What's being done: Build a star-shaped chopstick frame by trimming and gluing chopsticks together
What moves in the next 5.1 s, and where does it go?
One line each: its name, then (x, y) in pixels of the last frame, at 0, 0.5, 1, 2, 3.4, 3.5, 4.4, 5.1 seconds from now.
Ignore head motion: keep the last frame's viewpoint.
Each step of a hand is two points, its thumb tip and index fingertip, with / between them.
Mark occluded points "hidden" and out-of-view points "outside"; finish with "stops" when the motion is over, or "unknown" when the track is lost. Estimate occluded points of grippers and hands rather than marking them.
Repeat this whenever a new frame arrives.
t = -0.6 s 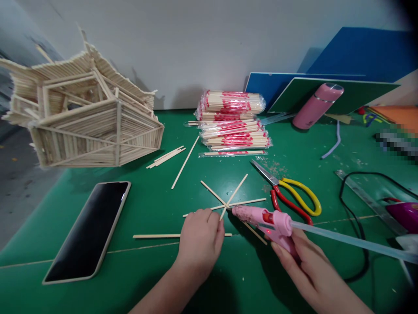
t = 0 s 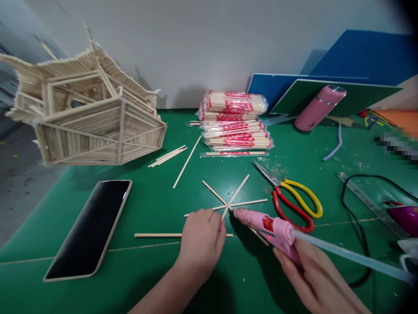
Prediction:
pink hot glue gun: (272, 228) (269, 232) (271, 231) (275, 233) (272, 228) (272, 228) (285, 207) (302, 169)
right hand: (283, 259)/(273, 240) (274, 258)/(266, 244) (274, 264)/(270, 242) (285, 269)/(276, 239) (282, 258)/(272, 239) (281, 257)/(272, 239) (289, 232)/(286, 224) (306, 182)/(312, 177)

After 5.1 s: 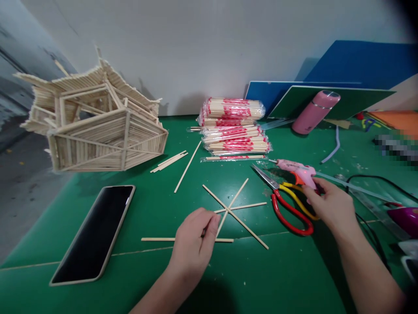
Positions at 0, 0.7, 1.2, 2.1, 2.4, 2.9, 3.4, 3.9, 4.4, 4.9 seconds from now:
left hand: (217, 218)/(219, 231) (232, 226)/(227, 252) (228, 228)/(228, 235) (224, 229)/(226, 227) (224, 229)/(226, 228) (224, 229)/(226, 228) (224, 228)/(226, 228) (225, 225)/(227, 228) (225, 225)/(226, 229) (224, 217)/(223, 214)
right hand: (305, 185)/(311, 180) (239, 239)/(232, 236) (240, 219)/(237, 220) (235, 216)/(234, 215) (235, 215)/(239, 212) (237, 215)/(237, 212) (237, 215)/(237, 211) (238, 215)/(238, 211) (237, 215)/(238, 213) (236, 215)/(235, 217)

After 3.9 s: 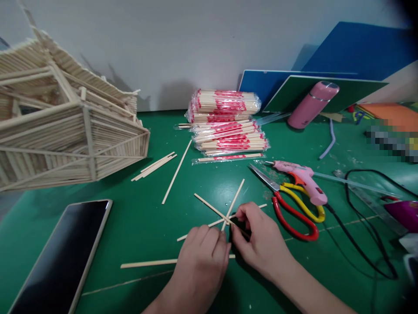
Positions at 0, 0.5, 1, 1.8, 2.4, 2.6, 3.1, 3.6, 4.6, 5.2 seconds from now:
left hand: (225, 243)/(227, 244) (225, 242)/(226, 245) (223, 231)/(221, 225) (225, 230)/(224, 230) (226, 226)/(224, 230) stops
right hand: (238, 226)/(238, 222) (238, 226)/(238, 225) (236, 226)/(235, 230) (235, 224)/(237, 230) (241, 229)/(236, 231) (240, 219)/(229, 212) (235, 217)/(224, 211) stops

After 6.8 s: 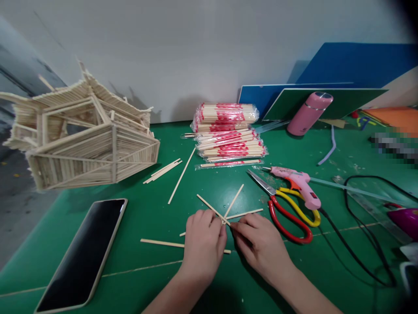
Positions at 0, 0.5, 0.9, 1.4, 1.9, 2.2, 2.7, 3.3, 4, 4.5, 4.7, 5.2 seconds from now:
single wooden chopstick: (185, 246) (185, 246) (185, 246) (185, 246) (185, 246) (185, 246) (185, 246) (184, 250) (168, 263) (172, 262) (172, 262) (159, 266)
left hand: (222, 225)/(223, 228) (220, 234)/(223, 227) (221, 242)/(221, 236) (221, 236)/(221, 235) (222, 225)/(223, 228) (222, 224)/(223, 228) (212, 239)/(214, 238) (204, 266)/(212, 255) (208, 253)/(210, 247) (210, 257)/(214, 253) (209, 256)/(213, 250) (200, 249)/(204, 235)
right hand: (237, 233)/(230, 233) (239, 232)/(231, 228) (237, 233)/(230, 232) (237, 233)/(232, 232) (237, 232)/(232, 232) (237, 232)/(232, 231) (240, 234)/(233, 230) (231, 262)/(227, 254) (233, 226)/(227, 225) (209, 214)/(209, 219) (234, 190)/(232, 199) (301, 213)/(298, 202)

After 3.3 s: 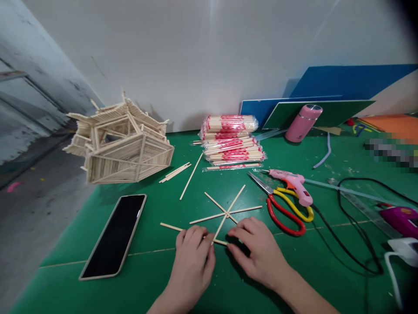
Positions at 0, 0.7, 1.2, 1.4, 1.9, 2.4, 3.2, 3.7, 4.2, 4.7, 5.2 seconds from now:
single wooden chopstick: (194, 234) (183, 240) (185, 243) (185, 243) (177, 241) (186, 245) (192, 230) stops
left hand: (210, 246)/(217, 240) (214, 235)/(215, 231) (216, 241)/(218, 239) (214, 240)/(218, 236) (207, 231)/(210, 220) (219, 233)/(221, 227) (214, 227)/(220, 221) (214, 226)/(218, 221) (213, 225)/(219, 221) (213, 225)/(219, 220) (216, 225)/(221, 221)
right hand: (233, 244)/(229, 239) (234, 215)/(229, 214) (215, 207)/(215, 211) (234, 185)/(233, 193) (293, 206)/(291, 198) (290, 217)/(287, 199) (288, 218)/(283, 206) stops

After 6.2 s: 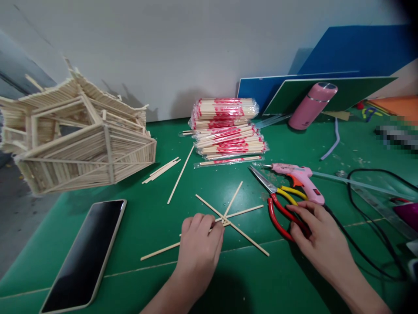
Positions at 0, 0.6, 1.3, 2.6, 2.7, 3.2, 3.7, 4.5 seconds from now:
single wooden chopstick: (185, 242) (186, 244) (183, 247) (197, 253) (197, 253) (208, 252) (212, 253) (211, 256)
red and yellow scissors: (283, 201) (283, 201) (283, 201) (270, 247) (270, 250) (269, 255) (274, 257) (271, 261)
left hand: (220, 227)/(222, 229) (220, 227)/(222, 229) (218, 226)/(221, 227) (216, 221)/(219, 221) (216, 221)/(219, 221) (225, 230)/(226, 231) (231, 230)/(232, 227) (240, 245)/(243, 248)
right hand: (294, 222)/(288, 208) (294, 221)/(289, 208) (295, 222)/(289, 207) (269, 273)/(270, 240) (268, 278)/(268, 245) (269, 282)/(266, 246) (271, 290)/(269, 254) (269, 284)/(268, 264)

